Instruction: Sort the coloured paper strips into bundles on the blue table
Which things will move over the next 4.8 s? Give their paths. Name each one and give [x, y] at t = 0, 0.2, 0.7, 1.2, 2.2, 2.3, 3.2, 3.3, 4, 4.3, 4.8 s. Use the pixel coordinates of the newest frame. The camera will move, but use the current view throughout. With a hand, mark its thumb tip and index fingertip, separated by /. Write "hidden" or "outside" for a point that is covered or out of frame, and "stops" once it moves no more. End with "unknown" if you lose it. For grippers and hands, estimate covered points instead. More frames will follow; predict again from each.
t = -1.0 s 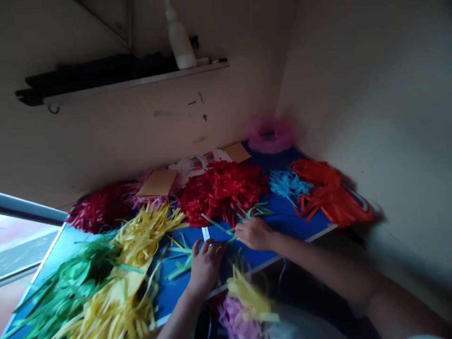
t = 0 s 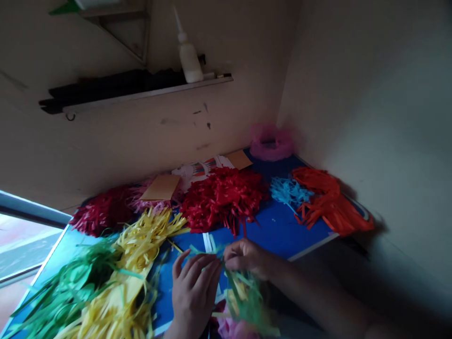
left hand: [217, 266]/[222, 263] [221, 262]/[222, 260] [229, 264]/[227, 261] unknown
right hand: [224, 267]/[229, 268] [227, 260]/[228, 261] [230, 259]/[228, 260] [275, 216]/[271, 218] [233, 256]/[233, 257] [233, 256]/[233, 257] [234, 262]/[234, 261] [234, 263]/[233, 261] [235, 265]/[233, 264] [236, 265]/[234, 260] [236, 270]/[235, 265]

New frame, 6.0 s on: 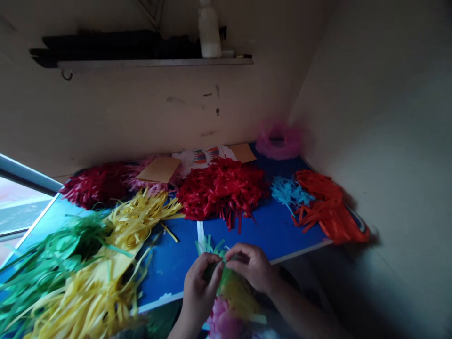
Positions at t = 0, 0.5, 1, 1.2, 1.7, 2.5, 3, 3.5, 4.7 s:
small bunch of green paper strips: [215, 251] [214, 251] [214, 246] [216, 248] [217, 257] [211, 257] [219, 306] outside outside
multicoloured paper strip bundle on white string: [231, 305] [231, 305] [231, 305] [231, 305] [231, 305] [231, 305] outside outside outside
left hand: [223, 263]/[221, 267] [223, 264]/[223, 267] [227, 260]/[230, 256] [224, 261]/[227, 261] [220, 267]/[222, 267] [218, 275]/[224, 273] [227, 335]/[234, 338] outside outside
right hand: [225, 263]/[224, 261] [226, 262]/[226, 261] [224, 263]/[228, 260] [225, 263]/[229, 261] [227, 265]/[231, 262] [227, 267]/[225, 272] [237, 325]/[235, 333] outside outside

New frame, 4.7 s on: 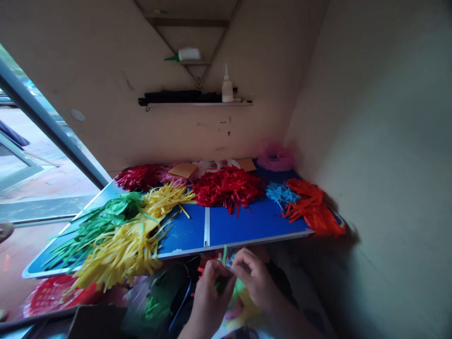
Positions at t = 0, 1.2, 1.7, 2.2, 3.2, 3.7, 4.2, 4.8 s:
small bunch of green paper strips: [223, 265] [203, 245] [195, 242] [190, 241] [292, 244] [246, 238] [234, 234] [232, 246]
multicoloured paper strip bundle on white string: [238, 306] [217, 291] [214, 278] [198, 286] [276, 280] [220, 279] [212, 271] [225, 279]
left hand: [232, 276]/[226, 276] [222, 263]/[220, 271] [201, 260]/[200, 264] [206, 260]/[207, 267] [217, 265]/[220, 269] [136, 272]/[137, 270] [159, 268]/[162, 254] [232, 272]/[239, 275]
right hand: [235, 262]/[237, 269] [310, 222]/[306, 224] [360, 227]/[361, 243] [319, 246]/[319, 242] [350, 253]/[346, 250] [285, 245]/[280, 241] [251, 244]/[255, 253] [286, 239]/[279, 226]

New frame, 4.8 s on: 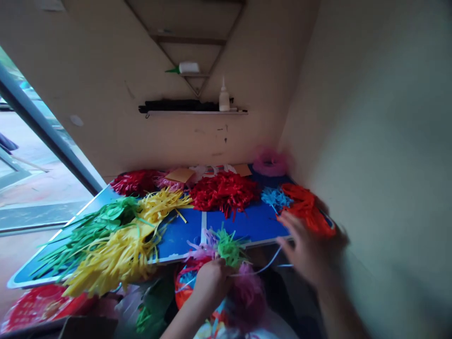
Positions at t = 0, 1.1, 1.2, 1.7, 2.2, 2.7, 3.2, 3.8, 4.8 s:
small bunch of green paper strips: [229, 248] [225, 246] [223, 241] [246, 243] [258, 249] [257, 252] [256, 250] [245, 241] [243, 231]
multicoloured paper strip bundle on white string: [222, 281] [222, 288] [222, 287] [228, 286] [232, 283] [232, 278] [231, 277] [225, 272] [218, 263]
left hand: [229, 273]/[236, 276] [201, 253]/[202, 259] [198, 253]/[199, 254] [221, 274]/[221, 272] [227, 278]/[220, 288] [221, 289]/[223, 296] [216, 305]/[210, 306] [217, 275]/[210, 283] [196, 247]/[189, 253]
right hand: [280, 237]/[273, 226] [249, 263]/[254, 270] [249, 261]/[254, 270] [252, 268]/[253, 271] [255, 255]/[259, 268] [256, 251]/[259, 263] [253, 245]/[255, 257] [247, 256]/[247, 258] [245, 238]/[244, 241]

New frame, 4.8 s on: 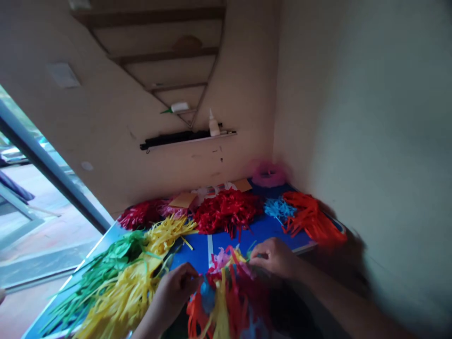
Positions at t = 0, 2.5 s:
multicoloured paper strip bundle on white string: [226, 292] [236, 289]
right hand: [250, 261]/[250, 263] [241, 269]/[243, 281]

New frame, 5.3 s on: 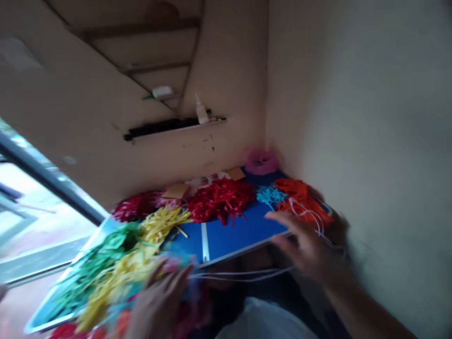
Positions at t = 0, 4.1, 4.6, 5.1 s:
multicoloured paper strip bundle on white string: [173, 297] hidden hidden [203, 236]
right hand: [275, 231]/[271, 211] [222, 260]/[222, 266] [232, 275]/[240, 281] [204, 264]/[197, 243]

